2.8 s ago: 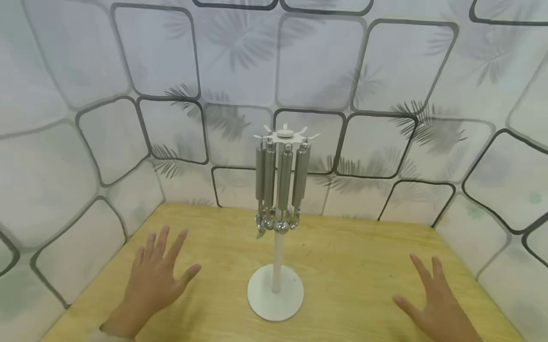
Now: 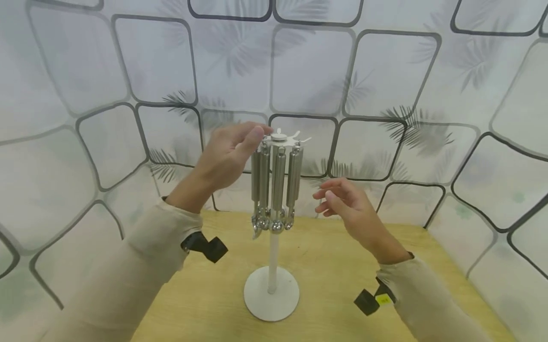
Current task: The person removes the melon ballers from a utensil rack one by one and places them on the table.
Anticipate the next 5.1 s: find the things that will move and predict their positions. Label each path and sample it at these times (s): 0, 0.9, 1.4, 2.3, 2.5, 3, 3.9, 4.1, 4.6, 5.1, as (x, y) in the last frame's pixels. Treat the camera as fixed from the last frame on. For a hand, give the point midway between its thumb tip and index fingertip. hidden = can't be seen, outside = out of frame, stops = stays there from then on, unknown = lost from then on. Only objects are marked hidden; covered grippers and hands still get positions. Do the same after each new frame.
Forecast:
steel melon baller with oval scoop: (292, 187) (292, 187) (293, 189) (296, 190) (298, 190) (305, 187) (335, 194) (339, 198) (345, 213) (346, 233)
left hand: (267, 131) (275, 133) (275, 133) (278, 137) (278, 136) (279, 136) (276, 136) (278, 140) (272, 148) (280, 140)
right hand: (322, 191) (301, 186) (293, 190) (298, 192) (300, 190) (307, 186) (335, 190) (339, 194) (344, 209) (345, 224)

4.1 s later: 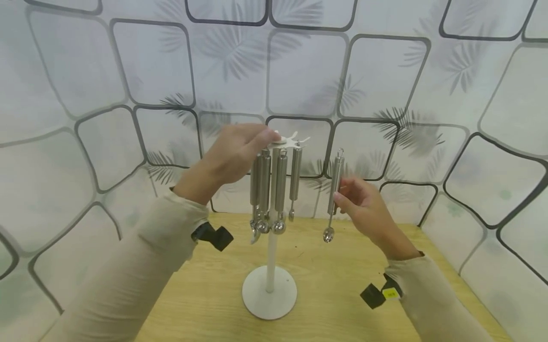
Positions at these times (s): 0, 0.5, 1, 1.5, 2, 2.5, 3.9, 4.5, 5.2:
steel melon baller with oval scoop: (335, 196) (341, 211) (341, 231) (341, 245) (339, 256) (338, 270) (331, 286) stops
right hand: (334, 193) (339, 207) (341, 223) (341, 237) (339, 248) (338, 259) (330, 277) (330, 278) (328, 255)

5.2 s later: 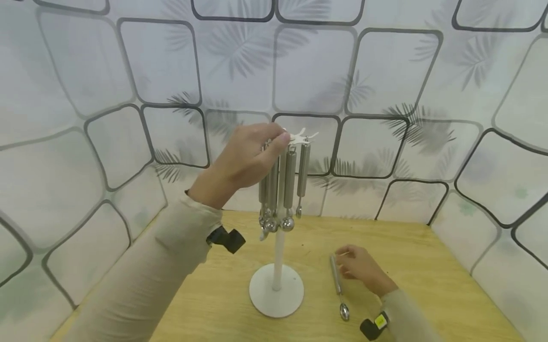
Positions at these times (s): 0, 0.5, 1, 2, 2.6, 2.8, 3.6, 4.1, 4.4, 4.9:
steel melon baller with pointed oval scoop: (302, 180) (302, 180) (302, 180) (302, 180) (303, 179) (302, 179) (307, 182) (308, 182) (311, 180) (317, 179)
right hand: (335, 255) (336, 229) (325, 212) (310, 186) (302, 183) (301, 180) (303, 184) (303, 182) (306, 180) (311, 178)

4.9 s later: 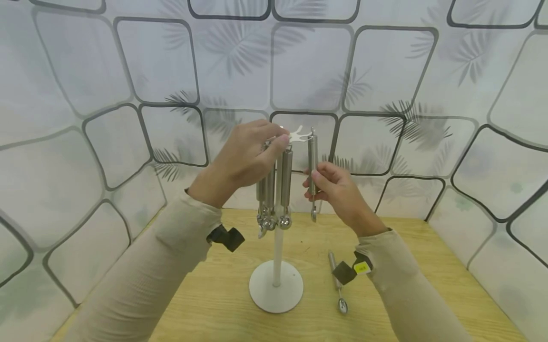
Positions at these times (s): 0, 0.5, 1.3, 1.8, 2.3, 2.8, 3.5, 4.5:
steel melon baller with pointed oval scoop: (313, 176) (325, 178) (344, 202) (351, 215) (354, 231) (355, 246) (355, 260) (351, 270)
right hand: (308, 176) (322, 178) (339, 201) (346, 213) (350, 226) (351, 237) (351, 252) (347, 261)

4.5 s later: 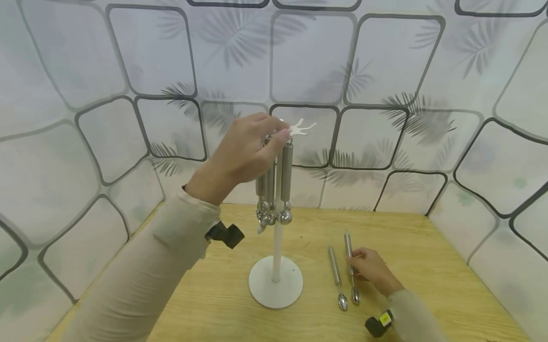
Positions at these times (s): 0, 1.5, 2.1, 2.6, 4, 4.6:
steel melon baller with pointed oval scoop: (351, 266) (349, 274) (348, 275) (347, 276) stops
right hand: (348, 257) (346, 269) (347, 270) (347, 270) (339, 228) (315, 203)

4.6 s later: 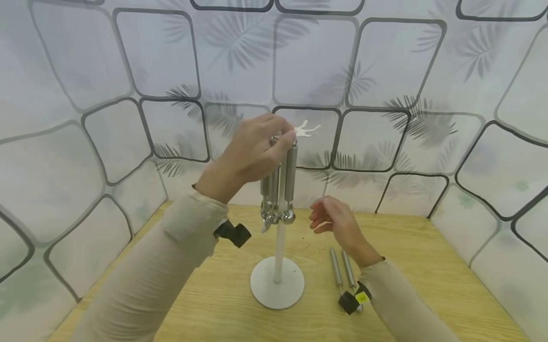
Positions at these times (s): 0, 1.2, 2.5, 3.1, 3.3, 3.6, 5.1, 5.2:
steel melon baller with large round scoop: (290, 182) (290, 182) (291, 188) (298, 187) (302, 190) (319, 201) (368, 255) (368, 256)
left hand: (292, 138) (290, 140) (290, 141) (287, 130) (289, 125) (291, 123) (293, 137) (295, 136)
right hand: (317, 204) (301, 184) (289, 194) (298, 195) (301, 200) (316, 211) (365, 251) (366, 252)

